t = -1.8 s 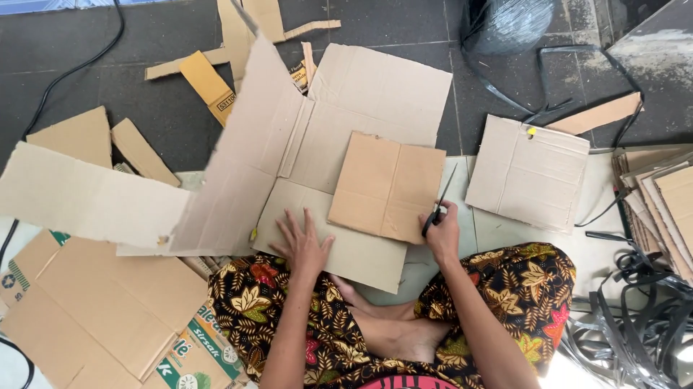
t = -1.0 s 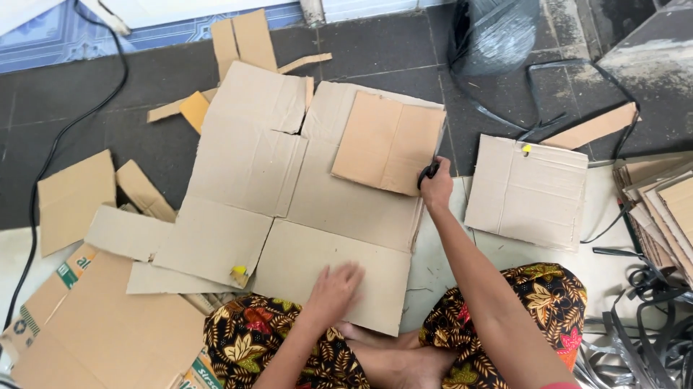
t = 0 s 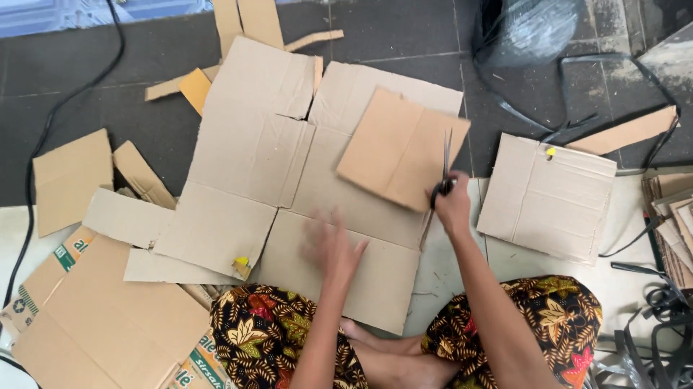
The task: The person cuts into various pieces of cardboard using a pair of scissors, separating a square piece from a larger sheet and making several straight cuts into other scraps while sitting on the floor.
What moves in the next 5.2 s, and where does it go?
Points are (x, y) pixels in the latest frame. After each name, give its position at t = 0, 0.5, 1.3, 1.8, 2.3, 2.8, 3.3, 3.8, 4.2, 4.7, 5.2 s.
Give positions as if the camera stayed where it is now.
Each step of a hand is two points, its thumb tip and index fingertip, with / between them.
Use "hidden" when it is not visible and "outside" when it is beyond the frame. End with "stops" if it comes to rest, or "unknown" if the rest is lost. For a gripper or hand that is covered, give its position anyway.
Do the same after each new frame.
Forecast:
black-handled scissors: (445, 176) (438, 188) (446, 234) (438, 237) (422, 166) (469, 91) (455, 86) (391, 180) (394, 209) (399, 194) (374, 172)
brown square cardboard template: (404, 149) (396, 156) (404, 212) (402, 215) (393, 206) (396, 214) (396, 218) (382, 220) (383, 227) (380, 229) (391, 226)
large flattened cardboard box sheet: (306, 178) (311, 131) (321, 143) (318, 140) (318, 140) (316, 138) (310, 138) (308, 154) stops
left hand: (366, 241)/(335, 208) (344, 245)/(328, 218) (373, 273)/(357, 236) (382, 267)/(359, 230) (376, 253)/(362, 203) (376, 259)/(359, 213) (372, 262)/(365, 218) (382, 260)/(372, 199) (383, 227)/(380, 209) (380, 250)/(370, 194) (378, 238)/(372, 185)
right hand: (428, 190)/(449, 176) (421, 202)/(442, 186) (441, 251)/(455, 237) (443, 258)/(450, 239) (426, 187)/(427, 163) (449, 102)/(468, 94) (460, 105)/(459, 71) (401, 197)/(401, 180) (402, 230)/(407, 210) (399, 208)/(398, 198) (370, 186)/(374, 179)

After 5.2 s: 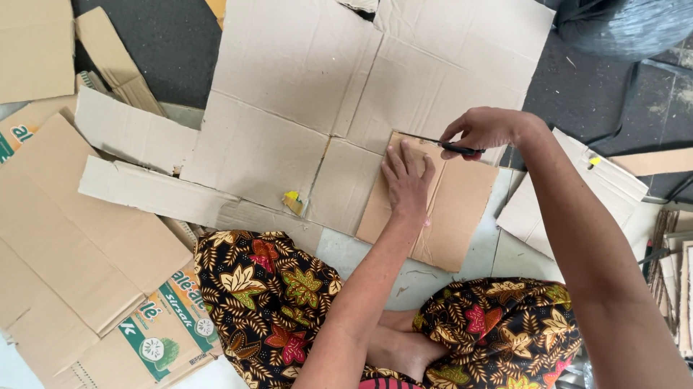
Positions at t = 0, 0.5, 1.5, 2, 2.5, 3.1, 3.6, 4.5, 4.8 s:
black-handled scissors: (446, 145) (445, 141) (461, 181) (469, 179) (469, 179) (469, 179) (458, 169) (428, 143) (439, 142)
brown square cardboard template: (428, 201) (428, 201) (428, 201) (428, 201) (434, 208) (439, 212) (431, 215) stops
left hand: (420, 216)/(431, 157) (426, 207)/(435, 160) (437, 220)/(434, 162) (438, 221)/(433, 162) (443, 226)/(434, 165) (445, 230)/(439, 168) (440, 230)/(434, 169) (435, 226)/(430, 167) (435, 227)/(430, 169)
right hand: (441, 160)/(441, 152) (439, 155)/(437, 147) (465, 210)/(474, 185) (505, 209)/(521, 190) (473, 247)/(488, 223) (472, 256)/(487, 229) (451, 196)/(469, 167) (440, 144)/(434, 148) (427, 141)/(426, 148)

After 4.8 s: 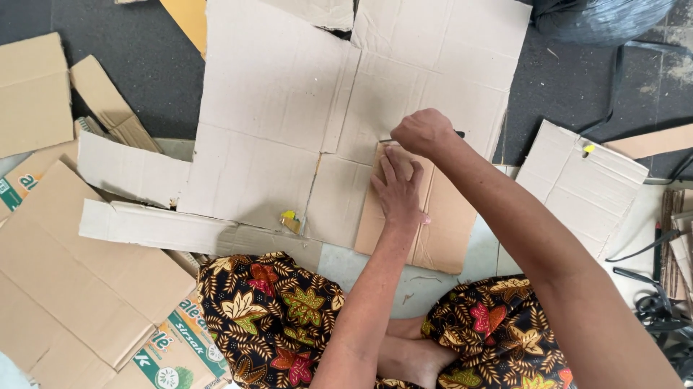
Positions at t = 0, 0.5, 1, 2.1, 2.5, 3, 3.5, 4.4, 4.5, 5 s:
black-handled scissors: (422, 137) (429, 135) (434, 145) (453, 149) (453, 154) (488, 165) (509, 172) (498, 164) (470, 177) (390, 165)
left hand: (426, 221)/(415, 164) (425, 223)/(414, 163) (424, 225)/(413, 165) (420, 225)/(420, 162) (418, 225)/(420, 163) (417, 226)/(418, 165) (416, 226)/(416, 165) (416, 220)/(410, 161) (417, 218)/(407, 163) (414, 216)/(396, 157)
right hand: (410, 138)/(410, 145) (411, 138)/(411, 146) (424, 148)/(417, 149) (444, 151)/(436, 152) (447, 155)/(438, 156) (481, 164)/(463, 163) (504, 173)/(479, 168) (505, 183)/(503, 169) (459, 190)/(456, 160) (367, 152)/(365, 145)

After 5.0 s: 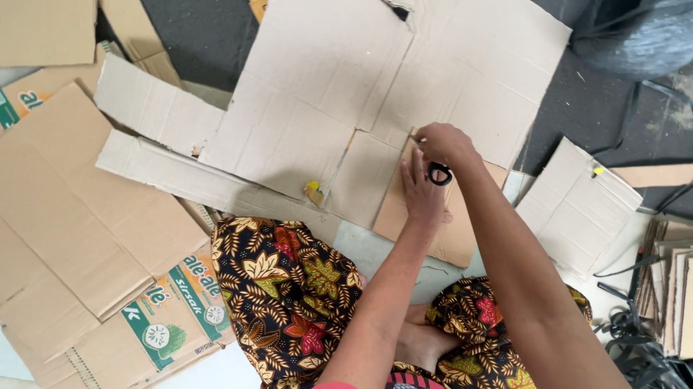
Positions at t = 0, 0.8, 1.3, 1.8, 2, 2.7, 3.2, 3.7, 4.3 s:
black-handled scissors: (433, 166) (456, 160) (445, 181) (429, 168) (425, 153) (388, 163) (396, 159) (402, 164) (398, 173)
left hand: (449, 220)/(443, 160) (445, 210)/(444, 155) (443, 166)/(435, 165) (427, 176)/(427, 157) (429, 162)/(422, 164) (383, 162)/(381, 174) (393, 159)/(396, 168) (395, 170)/(399, 178) (392, 180)/(394, 185)
right hand: (418, 149)/(413, 143) (459, 131)/(461, 121) (451, 164)/(454, 161) (446, 171)/(445, 154) (421, 178)/(424, 162) (408, 203)/(417, 161) (410, 202)/(418, 161) (414, 204)/(421, 152) (412, 202)/(420, 152)

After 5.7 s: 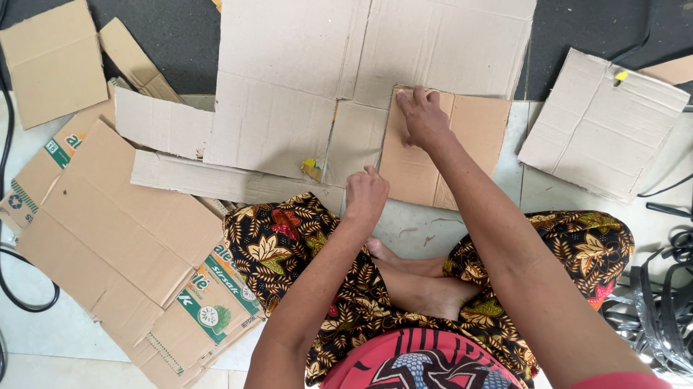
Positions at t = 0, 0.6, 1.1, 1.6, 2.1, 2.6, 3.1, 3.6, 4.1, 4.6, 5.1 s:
black-handled scissors: (371, 178) (367, 202) (363, 208) (360, 213) (415, 207) (421, 172) (437, 149) (439, 152) (439, 140) (436, 134) (418, 122)
brown square cardboard template: (444, 149) (444, 149) (444, 149) (444, 149) (444, 149) (429, 153) (417, 144) (326, 146) (324, 188) stops
large flattened cardboard box sheet: (358, 65) (358, 65) (358, 65) (358, 65) (358, 65) (353, 56) (357, 53) (359, 57) (359, 57) (360, 60) (346, 56)
left hand: (365, 190)/(370, 180) (361, 214)/(366, 201) (360, 222)/(365, 217) (358, 228)/(358, 229) (412, 213)/(412, 205) (350, 182)/(339, 192) (367, 177)/(352, 188) (324, 175)/(310, 175) (344, 186)/(346, 192) (371, 168)/(373, 175) (371, 179)/(369, 175)
right hand: (406, 148)/(401, 95) (405, 149)/(400, 97) (405, 146)/(399, 94) (407, 141)/(404, 90) (414, 225)/(417, 202) (424, 185)/(425, 170) (438, 153)/(444, 152) (436, 157)/(438, 163) (448, 147)/(458, 135) (415, 162)/(443, 135) (418, 143)/(421, 128)

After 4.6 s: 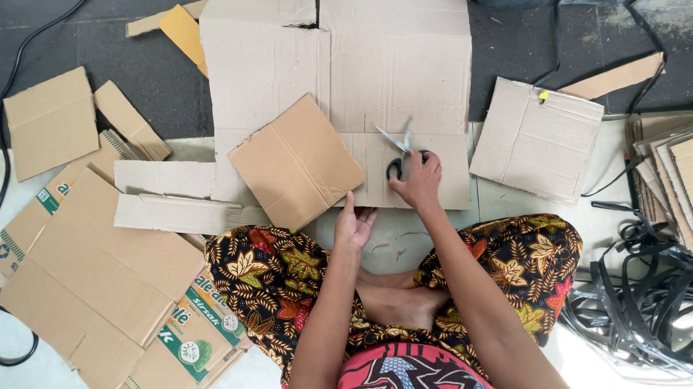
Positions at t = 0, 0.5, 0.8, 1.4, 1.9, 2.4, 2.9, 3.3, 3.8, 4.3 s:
black-handled scissors: (405, 152) (387, 143) (404, 151) (410, 240) (396, 216) (397, 216) (393, 207) (392, 201) (393, 194) (391, 189)
left hand: (350, 187)/(353, 195) (350, 198)/(348, 194) (375, 194)/(373, 191) (386, 194)/(378, 188) (387, 193)/(377, 186) (387, 192)/(378, 186) (387, 192)/(378, 188) (388, 193)/(381, 191) stops
right hand: (389, 179)/(411, 153) (389, 161)/(390, 148) (413, 170)/(421, 149) (406, 252)/(401, 248) (389, 221)/(389, 225) (390, 220)/(390, 223) (386, 211)/(387, 215) (384, 203)/(387, 213) (380, 197)/(387, 213) (380, 192)/(386, 207)

